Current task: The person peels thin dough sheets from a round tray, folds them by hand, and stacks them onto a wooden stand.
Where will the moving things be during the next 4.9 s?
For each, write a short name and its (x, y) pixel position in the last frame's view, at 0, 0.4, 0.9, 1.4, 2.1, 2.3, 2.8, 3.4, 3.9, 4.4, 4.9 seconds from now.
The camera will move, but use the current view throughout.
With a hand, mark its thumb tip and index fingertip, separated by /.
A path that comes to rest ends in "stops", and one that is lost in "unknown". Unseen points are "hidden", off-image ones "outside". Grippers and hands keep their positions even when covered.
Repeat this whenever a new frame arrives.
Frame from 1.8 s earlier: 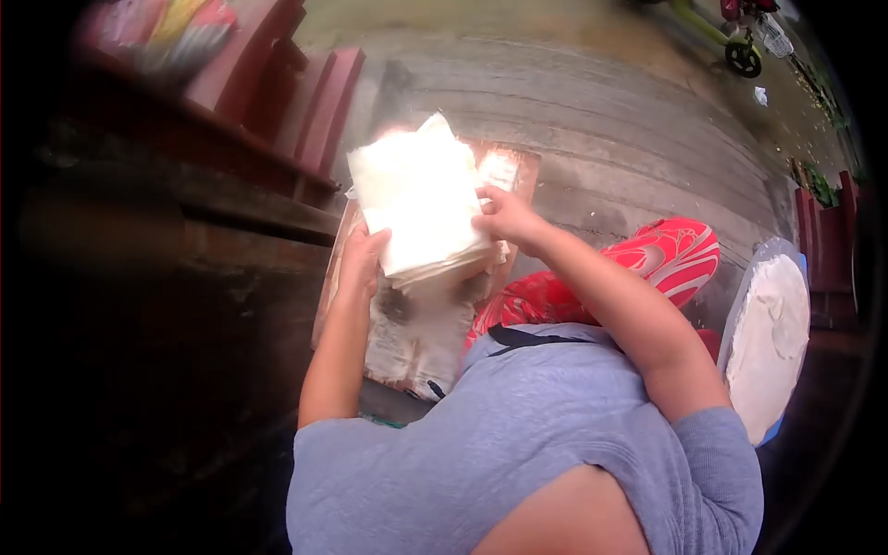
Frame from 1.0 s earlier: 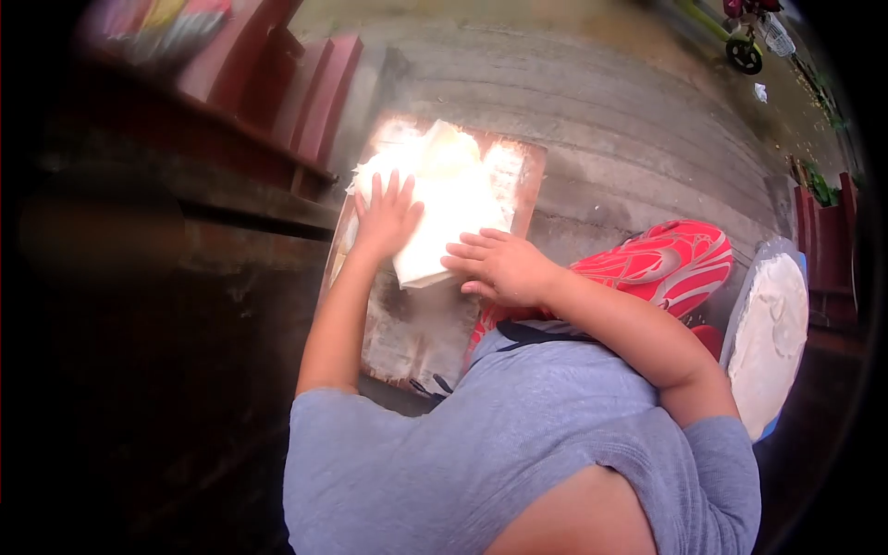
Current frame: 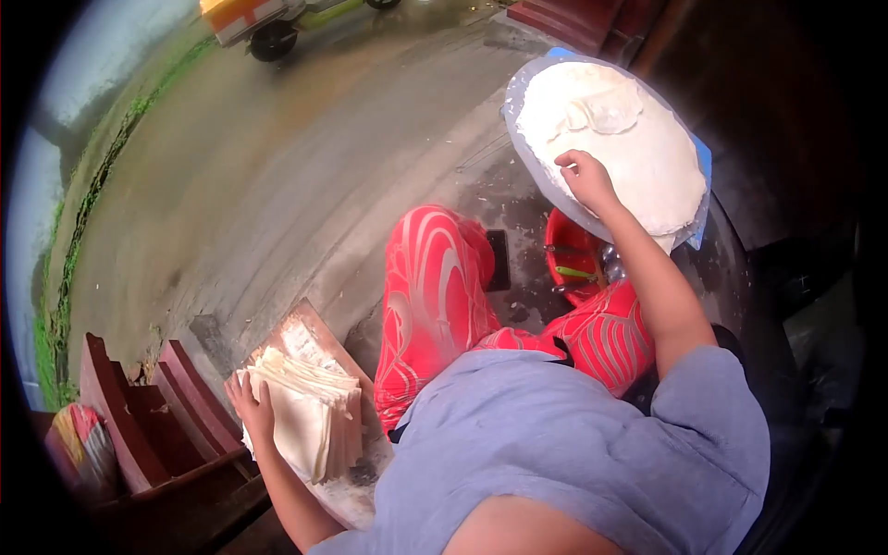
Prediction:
thin dough sheet with yellowish patch: (615, 143) (613, 144) (599, 149) (626, 147) (762, 229) (764, 177) (716, 96) (644, 176) (629, 148) (640, 142) (661, 73)
left hand: (261, 385)/(247, 373) (321, 318)/(318, 298) (403, 217)/(413, 198) (593, 140)/(607, 165) (645, 171)/(654, 173) (653, 101)/(668, 104) (592, 28)/(604, 31) (553, 210)/(554, 217) (549, 152)/(552, 161) (552, 162)/(549, 150) (630, 151)/(606, 113)
right hand: (565, 170)/(560, 163) (604, 135)/(608, 135) (628, 101)/(645, 108) (679, 123)/(677, 117) (837, 269)/(826, 237) (838, 198)/(825, 177) (794, 148)/(784, 134) (725, 231)/(718, 219) (658, 147)/(652, 140) (590, 178)/(591, 148) (712, 67)/(692, 55)

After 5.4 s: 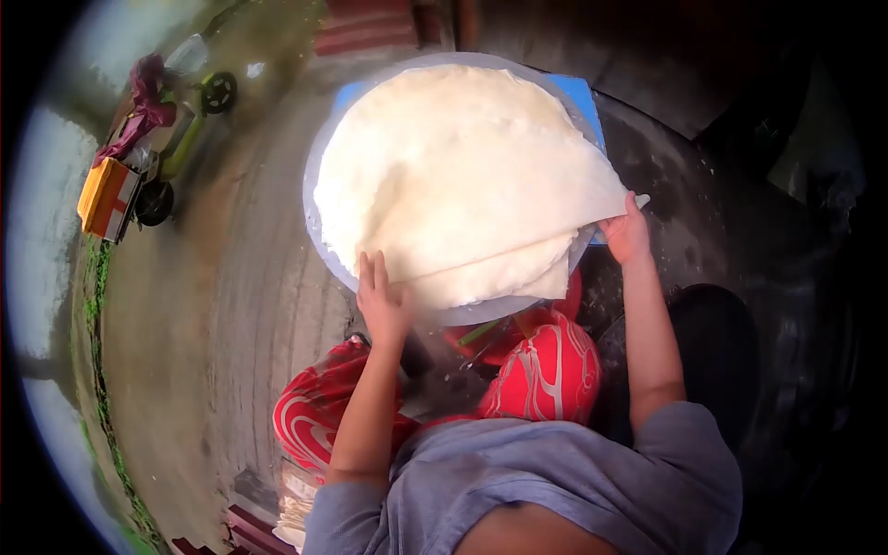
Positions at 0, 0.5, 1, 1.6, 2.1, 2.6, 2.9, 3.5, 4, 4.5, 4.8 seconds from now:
thin dough sheet with yellowish patch: (488, 201) (473, 206) (453, 205) (441, 210) (478, 182) (489, 193) (486, 192) (298, 328) outside outside outside
left hand: (400, 285)/(383, 257) (562, 258)/(546, 214) (452, 283)/(441, 255) (359, 271)/(361, 274) (515, 239)/(515, 227) (473, 196)/(452, 168) (459, 197)/(448, 181) (288, 401)/(345, 374) outside outside outside
right hand: (632, 189)/(609, 184) (567, 173)/(549, 173) (485, 182)/(485, 155) (501, 211)/(496, 192) (516, 212)/(518, 186) (515, 221)/(520, 210) (524, 199)/(538, 178) (280, 333)/(268, 251) outside/(233, 554) (323, 541)/(315, 534) (321, 548)/(299, 541)

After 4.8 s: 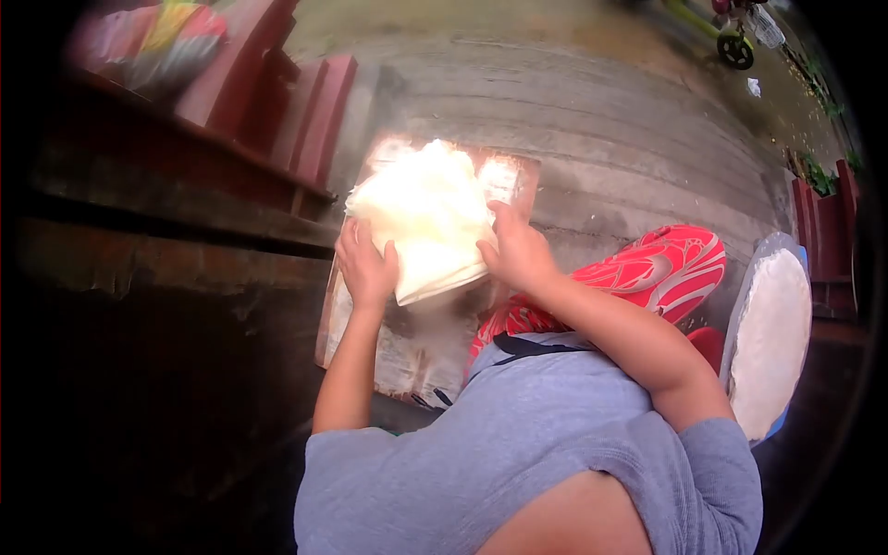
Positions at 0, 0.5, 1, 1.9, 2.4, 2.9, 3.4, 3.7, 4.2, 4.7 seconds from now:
thin dough sheet with yellowish patch: (426, 222) (471, 209) stops
thin white dough sheet: (770, 340) (770, 340) (770, 340) (770, 340) (771, 343) (772, 344) (767, 344) (772, 343) (755, 344) (756, 363)
left hand: (382, 245)/(363, 216) (447, 191)/(446, 163) (553, 183)/(566, 167) (746, 328)/(753, 316) (726, 329)/(750, 317) (750, 333)/(743, 327) (734, 324)/(730, 325) (749, 336)/(769, 333) (745, 334)/(758, 324) (748, 343)/(756, 331)
right hand: (488, 244)/(494, 207) (477, 310)/(452, 287) (755, 311)/(755, 311) (744, 321)/(750, 327) (750, 330)/(749, 329) (750, 330)/(749, 328) (761, 339)/(759, 335) (767, 326)/(766, 330) (779, 316)/(796, 308) (811, 371)/(802, 371)

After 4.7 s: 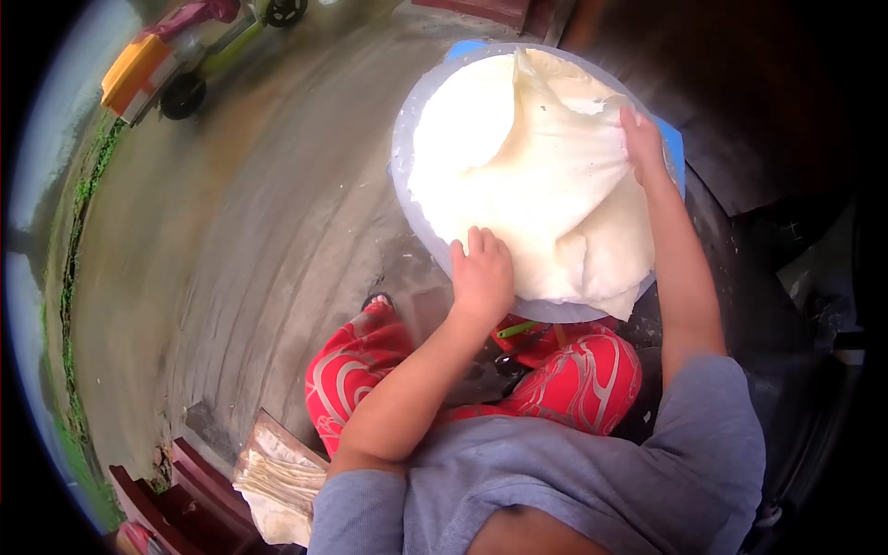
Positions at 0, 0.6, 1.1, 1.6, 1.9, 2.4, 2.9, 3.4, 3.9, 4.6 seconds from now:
thin white dough sheet: (569, 187) (755, 231) (678, 118) (594, 237) (580, 248) (533, 213) (564, 210) (550, 226) (606, 92) (582, 203)
left hand: (500, 270)/(490, 245) (661, 247)/(665, 244) outside (508, 311)/(514, 305) (490, 346)/(509, 351) (500, 367)/(509, 370) (486, 362)/(497, 364) (315, 330)/(344, 347) (409, 84)/(423, 85) (563, 265)/(567, 219)

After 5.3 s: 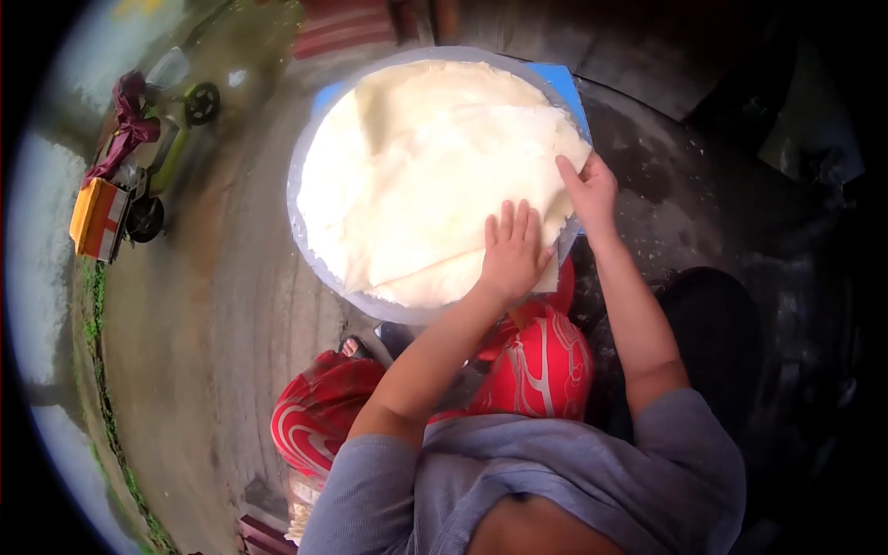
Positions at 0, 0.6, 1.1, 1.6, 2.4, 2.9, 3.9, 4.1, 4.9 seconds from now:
thin white dough sheet: (458, 194) (440, 196) (425, 202) (446, 182) (466, 178) (459, 181) outside outside outside
left hand: (550, 250)/(529, 209) (477, 262)/(473, 231) (351, 283)/(341, 284) (503, 208)/(493, 194) (449, 182)/(429, 154) (441, 240)/(438, 223) outside outside outside/(320, 553)
right hand: (560, 159)/(562, 154) (473, 181)/(470, 158) (465, 215)/(458, 191) (502, 161)/(489, 173) (487, 221)/(497, 219) (509, 193)/(525, 177) outside/(228, 549) outside outside

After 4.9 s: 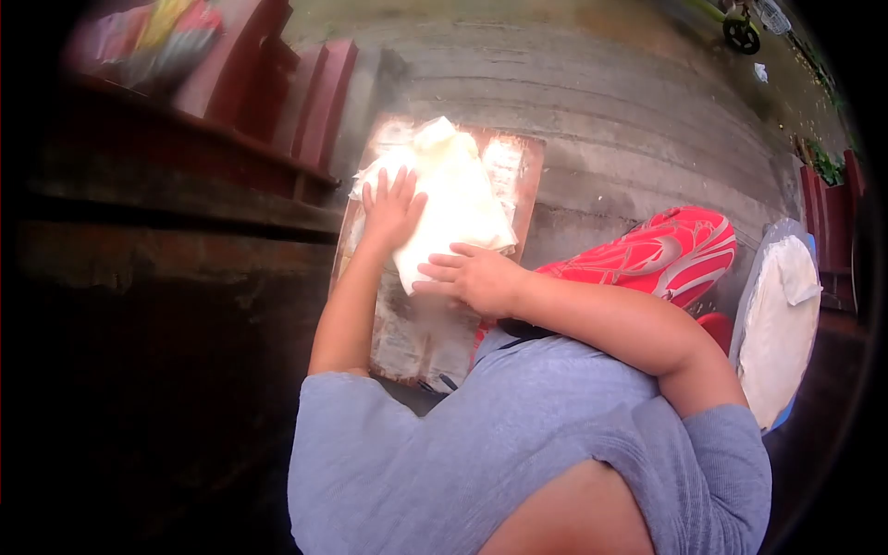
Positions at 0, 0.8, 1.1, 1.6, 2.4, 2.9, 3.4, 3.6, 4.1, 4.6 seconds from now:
thin dough sheet with torn edge: (777, 329) (777, 329) (775, 327) (783, 326) (783, 485) (834, 403) (766, 383) (762, 391) (763, 399) (760, 380)
left hand: (423, 199)/(410, 174) (653, 199)/(667, 177) (729, 270)/(745, 265) (791, 334)/(790, 331) (799, 398)/(793, 403) unknown
right hand: (447, 309)/(419, 286) (781, 318)/(779, 322) (808, 296)/(804, 306) (814, 323)/(813, 319) unknown

